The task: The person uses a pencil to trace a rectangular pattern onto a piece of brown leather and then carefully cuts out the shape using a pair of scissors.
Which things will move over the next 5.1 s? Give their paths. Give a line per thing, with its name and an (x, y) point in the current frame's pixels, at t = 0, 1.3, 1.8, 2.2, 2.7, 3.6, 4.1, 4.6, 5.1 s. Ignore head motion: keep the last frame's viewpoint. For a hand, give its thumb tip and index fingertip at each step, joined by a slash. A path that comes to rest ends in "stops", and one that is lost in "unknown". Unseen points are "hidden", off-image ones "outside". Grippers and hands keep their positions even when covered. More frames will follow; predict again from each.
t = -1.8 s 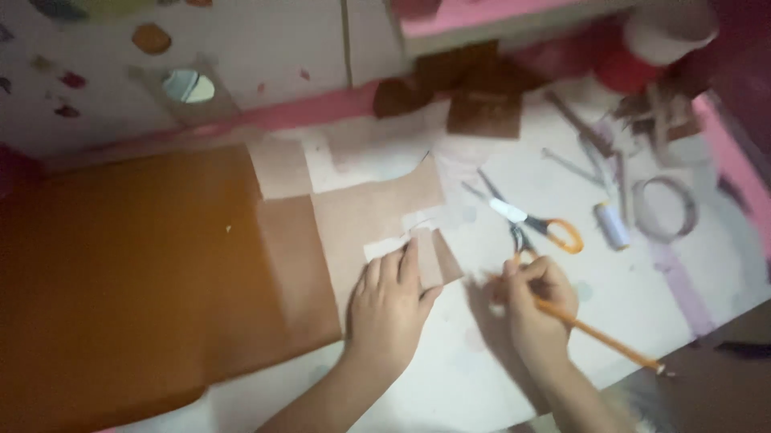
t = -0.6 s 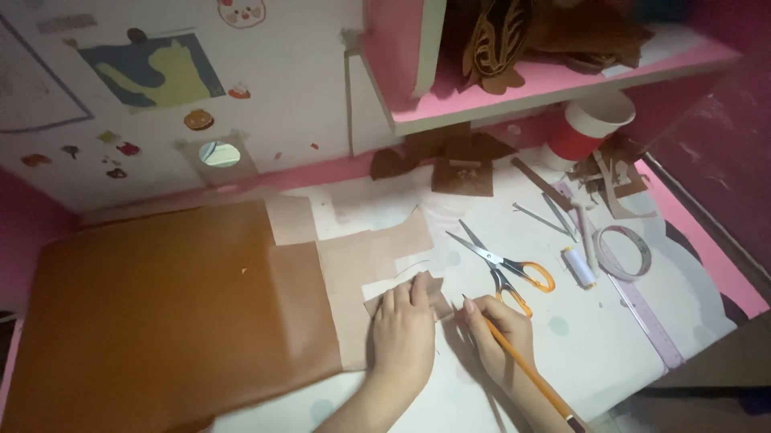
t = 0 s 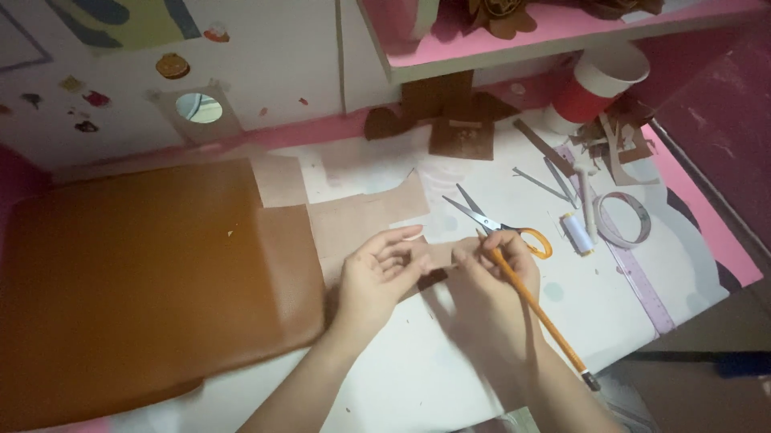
orange pencil: (538, 310) (531, 304) (535, 300) (578, 287) (534, 276) (496, 272) (447, 275) (578, 214) (637, 175)
small tan leather strip: (448, 254) (434, 236) (434, 238) (493, 245) (470, 253) stops
tan leather rectangle: (346, 221) (346, 221) (346, 221) (346, 221) (354, 226) (407, 279) stops
left hand: (426, 260)/(420, 231) (396, 243)/(395, 225) (398, 246)/(395, 227) (394, 244)/(391, 233) (354, 242)/(340, 210) (409, 284)/(382, 274) (404, 293)/(387, 261) (399, 292)/(388, 258) (394, 284)/(386, 259)
right hand: (458, 256)/(485, 254) (445, 250)/(474, 238) (451, 248)/(477, 238) (513, 246)/(539, 233) (488, 242)/(496, 230) (478, 233)/(480, 223) (429, 228)/(422, 231) (587, 183)/(584, 183) (613, 140)/(613, 148)

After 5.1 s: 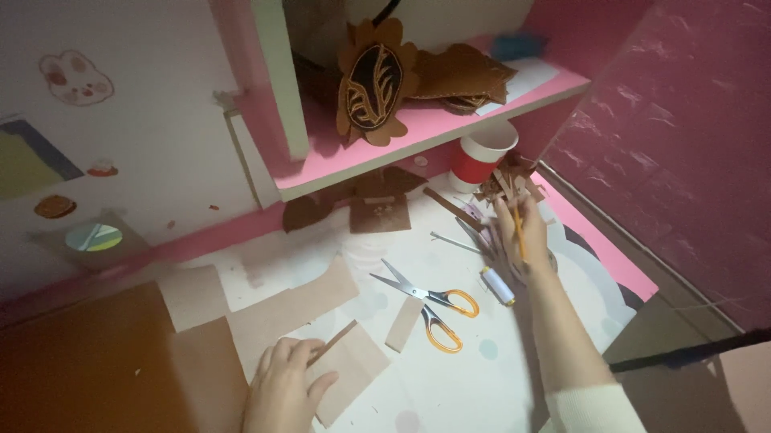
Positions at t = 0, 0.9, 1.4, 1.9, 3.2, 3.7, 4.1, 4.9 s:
orange pencil: (520, 235) (526, 224) (478, 259) (398, 261) stops
orange and black scissors: (422, 296) (422, 296) (422, 296) (422, 296) (335, 398) (289, 373) (285, 368) (278, 350)
tan leather rectangle: (345, 370) (342, 365) (355, 369) (365, 401) (351, 398) stops
left hand: (333, 376)/(321, 350) (323, 359)/(321, 358) (333, 356)/(342, 343) (334, 390)/(350, 374) (250, 307)/(248, 305) (238, 303)/(241, 300) stops
right hand: (499, 202)/(503, 207) (534, 226)/(540, 216) (491, 238)/(493, 238) (451, 296)/(454, 286) (316, 418)/outside (269, 389)/(304, 418) (267, 383)/(303, 405) (261, 369)/(294, 388)

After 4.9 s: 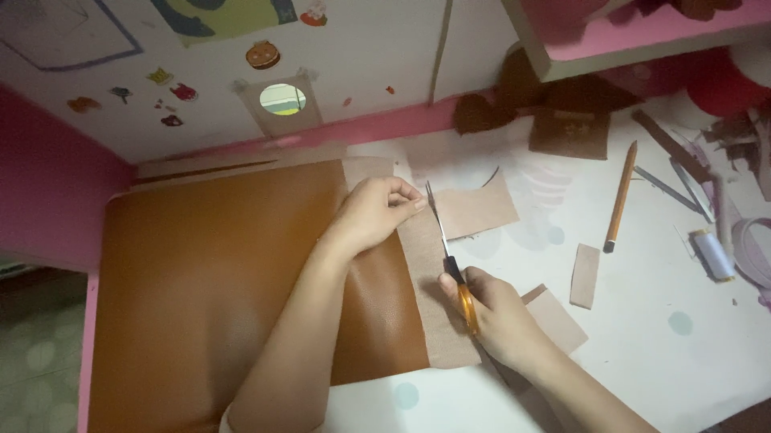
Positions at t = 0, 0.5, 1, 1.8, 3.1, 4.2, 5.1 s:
orange pencil: (622, 196) (622, 196) (622, 196) (648, 223) (631, 212) (606, 223) (715, 218)
orange and black scissors: (451, 262) (447, 255) (591, 282) (666, 317) stops
tan leather piece with a curved edge: (476, 209) (476, 209) (476, 209) (516, 240) (485, 252) (480, 251) (509, 249)
left hand: (424, 203)/(419, 206) (422, 211)/(421, 209) (416, 218)/(425, 201) (514, 240)/(507, 229) (528, 305)/(522, 258) (527, 306)/(519, 265) (507, 250)/(504, 239)
right hand: (439, 277)/(469, 305) (438, 268)/(454, 301) (603, 328)/(623, 314) (644, 227)/(629, 232) (528, 196)/(557, 222) (527, 221)/(551, 239) (602, 170)/(607, 191)

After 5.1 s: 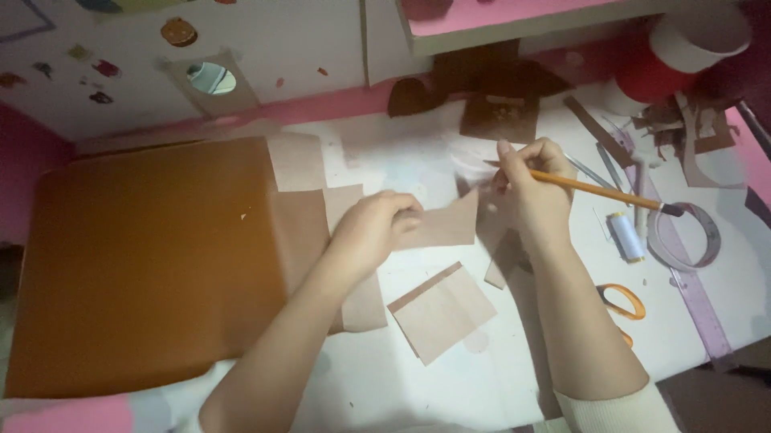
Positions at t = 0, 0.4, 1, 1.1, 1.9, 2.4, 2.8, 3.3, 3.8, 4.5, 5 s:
orange pencil: (587, 188) (537, 190) (463, 178) (462, 179) (458, 180) (453, 177) (457, 183) (490, 173) (461, 224) (457, 226) (462, 219)
tan leather piece with a curved edge: (436, 225) (427, 220) (424, 218) (423, 219) (421, 220) (422, 220) (422, 221) (419, 218) (424, 217) stops
left hand: (419, 222)/(420, 212) (434, 273)/(427, 241) (441, 277)/(425, 241) (441, 276)/(425, 241) (438, 280)/(423, 240) (438, 280)/(424, 238) (439, 281)/(424, 239) (437, 279)/(422, 237) (438, 289)/(412, 243) stops
right hand: (501, 144)/(506, 165) (453, 162)/(461, 177) (407, 180)/(429, 197) (406, 181)/(429, 196) (405, 184)/(427, 197) (392, 177)/(418, 198) (403, 179)/(422, 198) (425, 153)/(445, 177) (405, 199)/(425, 215) (402, 203)/(416, 220) (408, 207)/(426, 217)

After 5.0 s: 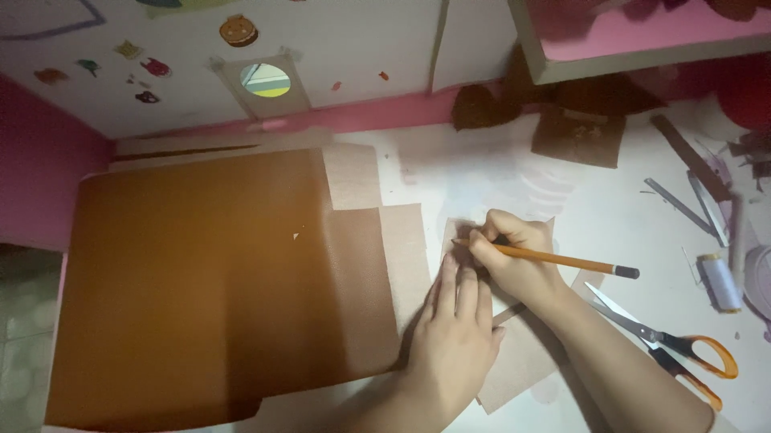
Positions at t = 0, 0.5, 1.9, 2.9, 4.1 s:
orange pencil: (546, 257) (551, 259) (553, 272) (552, 263) (550, 257)

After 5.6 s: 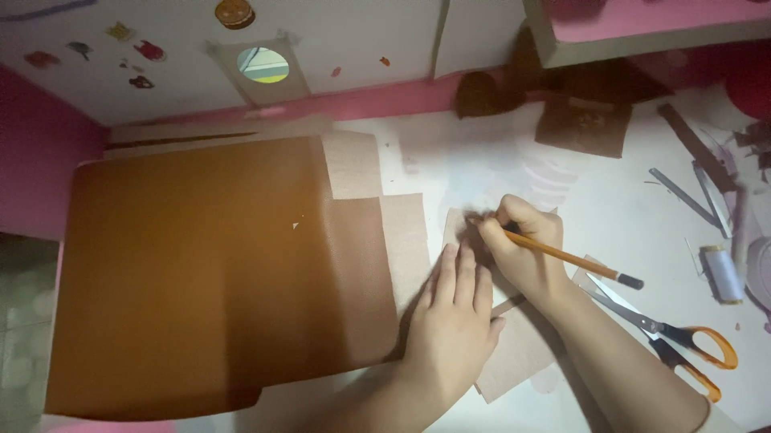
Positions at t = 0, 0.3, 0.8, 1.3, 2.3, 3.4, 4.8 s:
orange pencil: (558, 254) (558, 251) (647, 248) (597, 279) (697, 306) (658, 253) (658, 253)
orange and black scissors: (652, 326) (652, 326) (652, 326) (652, 326) (652, 326) (697, 363) (659, 423)
brown leather rectangle: (505, 307) (505, 307) (505, 307) (505, 307) (505, 307) (505, 307) outside
tan leather rectangle: (516, 352) (516, 352) (516, 352) (516, 352) (516, 352) (512, 349) (651, 417)
tan leather piece with a curved edge: (496, 237) (496, 236) (496, 240) (504, 244) (480, 249) (494, 259) (494, 259)
left hand: (502, 322)/(482, 265) (502, 320)/(482, 264) (500, 322)/(485, 262) (486, 300)/(480, 277) (435, 256)/(431, 229) (587, 308)/(548, 277) (681, 415)/outside
right hand: (491, 220)/(511, 240) (489, 216)/(509, 240) (568, 184)/(580, 211) (540, 248)/(571, 226) (657, 244)/(684, 232) (739, 432)/(754, 421) outside

